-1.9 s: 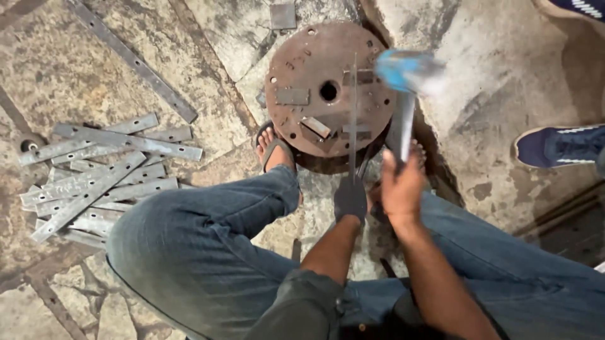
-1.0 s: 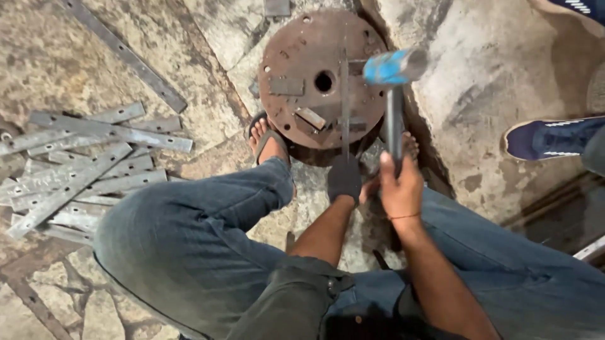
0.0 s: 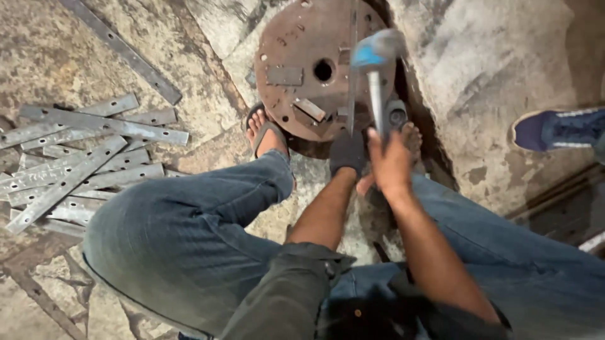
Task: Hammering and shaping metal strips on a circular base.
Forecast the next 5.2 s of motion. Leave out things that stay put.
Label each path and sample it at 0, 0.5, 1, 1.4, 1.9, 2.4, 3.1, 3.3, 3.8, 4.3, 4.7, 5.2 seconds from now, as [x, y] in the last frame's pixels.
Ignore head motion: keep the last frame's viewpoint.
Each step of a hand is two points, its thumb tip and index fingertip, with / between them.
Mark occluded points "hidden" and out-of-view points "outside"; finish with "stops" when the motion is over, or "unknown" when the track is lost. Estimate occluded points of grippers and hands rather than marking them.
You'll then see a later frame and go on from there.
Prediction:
blue-headed hammer: [375, 85] [495, 81] [423, 69] [424, 60] [426, 63] [453, 43] [487, 84] [494, 84] [530, 92] outside stops
flat metal strip with holes: [352, 76] [365, 83] [352, 79] [355, 90] [360, 95] [369, 71] [352, 67] [351, 58] [394, 80] [491, 79] [483, 103] [518, 86]
narrow steel straightedge bar: hidden hidden hidden hidden hidden hidden [346, 224] [346, 224] [346, 224] [353, 177] [349, 172] [449, 110]
left hand: [355, 127]/[353, 137] [359, 152]/[353, 152] [358, 143]/[355, 143] [359, 150]/[354, 151] [363, 160]/[354, 160] [365, 135]/[361, 137] [356, 119]/[360, 130] [360, 117]/[364, 129] [393, 115]/[388, 135] [369, 144]/[348, 141] [351, 155]/[344, 153] [418, 102]/[410, 88]
right hand: [378, 136]/[404, 126] [418, 143]/[417, 131] [385, 147]/[403, 129] [387, 135]/[416, 121] [384, 122]/[409, 116] [396, 115]/[404, 114] [443, 119]/[458, 115] [443, 115]/[463, 100] [451, 81]/[440, 81] [486, 91]/[487, 77] [477, 115]/[496, 93] [487, 123]/[513, 98]

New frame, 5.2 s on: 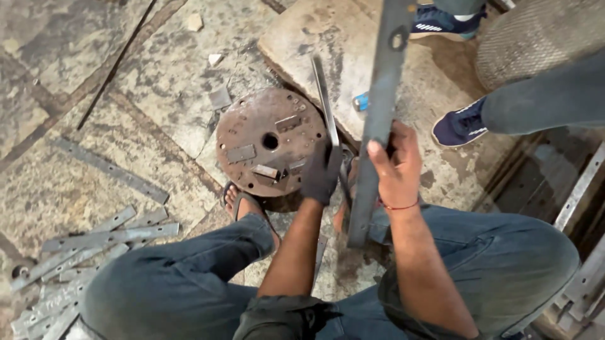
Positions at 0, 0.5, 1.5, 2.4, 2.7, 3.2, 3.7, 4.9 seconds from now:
flat metal strip with holes: [379, 118] [357, 141] [350, 152] stops
narrow steel straightedge bar: [334, 146] [325, 147] [331, 160] stops
left hand: [339, 150]/[332, 142] [331, 114]/[334, 100] [330, 111]/[330, 97] [328, 111]/[329, 100] [327, 113]/[329, 103] stops
right hand: [371, 147]/[384, 126] [354, 147]/[363, 125] [349, 148]/[355, 126] [346, 149]/[352, 126] [346, 151]/[351, 129] [345, 151]/[349, 129] stops

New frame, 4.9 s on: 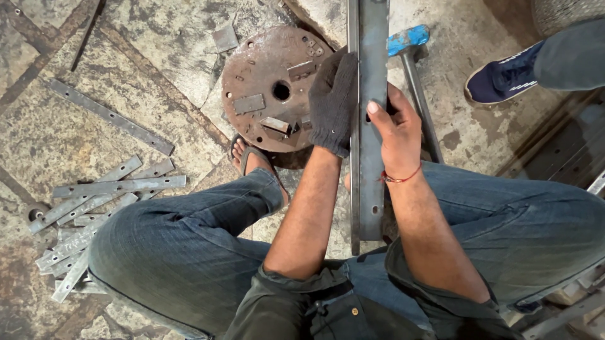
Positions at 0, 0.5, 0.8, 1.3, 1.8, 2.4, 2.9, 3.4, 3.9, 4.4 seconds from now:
blue-headed hammer: [409, 68] [409, 68] [409, 68] [409, 68] [409, 68] [409, 68] [409, 68] [406, 74] [377, 62] [298, 76]
flat metal strip with holes: [373, 106] [373, 106] [373, 107] [374, 104] [375, 101] [382, 88] [353, 82] [304, 90] [307, 90] [309, 84]
narrow steel straightedge bar: [354, 115] [353, 117] [353, 117] [337, 117] [337, 163] [321, 201] stops
left hand: [351, 60]/[352, 50] [350, 61]/[351, 50] [350, 62]/[352, 51] [341, 83]/[342, 75] [347, 150]/[337, 153] [346, 137]/[350, 142] [354, 132]/[346, 136] [321, 137]/[316, 136] [322, 135]/[322, 146] [321, 126]/[321, 135]
right hand: [371, 106]/[372, 83] [371, 107]/[371, 84] [371, 105]/[371, 84] [372, 105]/[374, 81] [376, 104]/[380, 79] [381, 94]/[387, 74] [371, 89]/[380, 67] [410, 115]/[428, 104] [397, 98]/[411, 99] [351, 130]/[355, 137]

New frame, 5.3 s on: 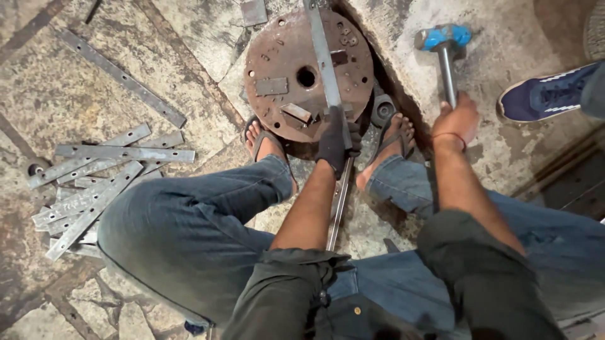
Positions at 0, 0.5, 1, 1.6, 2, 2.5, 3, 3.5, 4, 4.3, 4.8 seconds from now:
blue-headed hammer: [445, 66] [461, 67] [461, 67] [461, 67] [461, 67] [461, 67] [461, 67] [461, 67] [461, 67] [461, 67] [453, 77]
flat metal strip with holes: [327, 71] [376, 81] [471, 75] [471, 70] [461, 73] [445, 76] [439, 79] [433, 84] [387, 99] [353, 94] [344, 93]
narrow steel straightedge bar: [343, 189] [343, 189] [353, 178] [404, 102] [450, 87] [454, 98] [449, 103] [375, 154] [356, 178] [353, 196] [353, 196]
left hand: [332, 107]/[352, 129] [362, 119]/[366, 148] [361, 164]/[343, 160] [395, 126]/[386, 118] [420, 44]/[426, 20] [425, 45]/[428, 23] [419, 48]/[420, 29] [374, 148]/[366, 144] [354, 177]/[348, 174] [351, 144]/[369, 149] [358, 145]/[352, 151]
right hand: [444, 105]/[458, 95] [402, 78]/[381, 84] [479, 74]/[471, 73] [464, 83]/[473, 79] [453, 86]/[460, 80] [438, 89]/[444, 80] [434, 92]/[440, 84] [429, 90]/[434, 89] [381, 110]/[395, 106] [351, 114]/[362, 110] [443, 110]/[478, 87]

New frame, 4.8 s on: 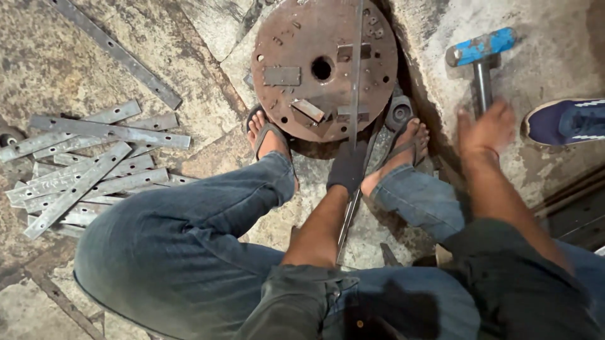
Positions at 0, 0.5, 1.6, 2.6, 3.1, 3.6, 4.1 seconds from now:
blue-headed hammer: [483, 79] [468, 65] [357, 126] [361, 87] [340, 116] [358, 67] [353, 75]
flat metal strip with holes: [356, 80] [359, 61] [353, 52] [357, 47] [359, 44] [356, 69] [358, 52]
left hand: [365, 141]/[356, 144] [366, 113]/[361, 125] [358, 114]/[356, 128] [364, 119]/[356, 132] [361, 116]/[358, 129] [365, 137]/[357, 152] [368, 126]/[360, 132]
right hand: [462, 111]/[507, 92] [461, 105]/[468, 117] [373, 161]/[388, 149] [379, 141]/[409, 116] [368, 158]/[373, 165] [376, 125]/[412, 111] [375, 129]/[412, 113]

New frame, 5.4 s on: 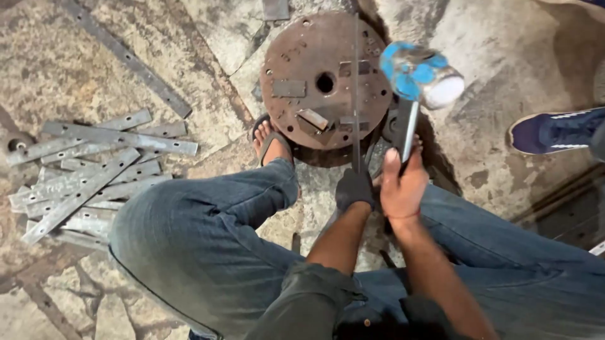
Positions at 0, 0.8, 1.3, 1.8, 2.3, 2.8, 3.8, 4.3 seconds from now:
blue-headed hammer: [414, 110] [378, 131] [366, 135] [378, 112] [382, 116] [434, 109] [517, 104] [517, 104]
flat metal strip with holes: [356, 99] [359, 80] [354, 71] [357, 107] [354, 116] [343, 96] [526, 140] [499, 144]
narrow steel straightedge bar: [356, 219] [356, 219] [356, 219] [356, 219] [356, 219] [356, 219] [356, 219] [353, 200]
left hand: [362, 163]/[357, 180] [360, 146]/[355, 153] [365, 133]/[358, 149] [365, 163]/[357, 178] [363, 176]/[355, 192] [355, 153]/[346, 163] [381, 162]/[360, 161] [358, 183]/[348, 178]
right hand: [388, 152]/[408, 132] [369, 166]/[379, 168] [367, 170]/[377, 176] [374, 149]/[386, 147] [374, 152]/[405, 142] [421, 133]/[432, 137] [524, 148]/[517, 140] [499, 163]/[482, 157]

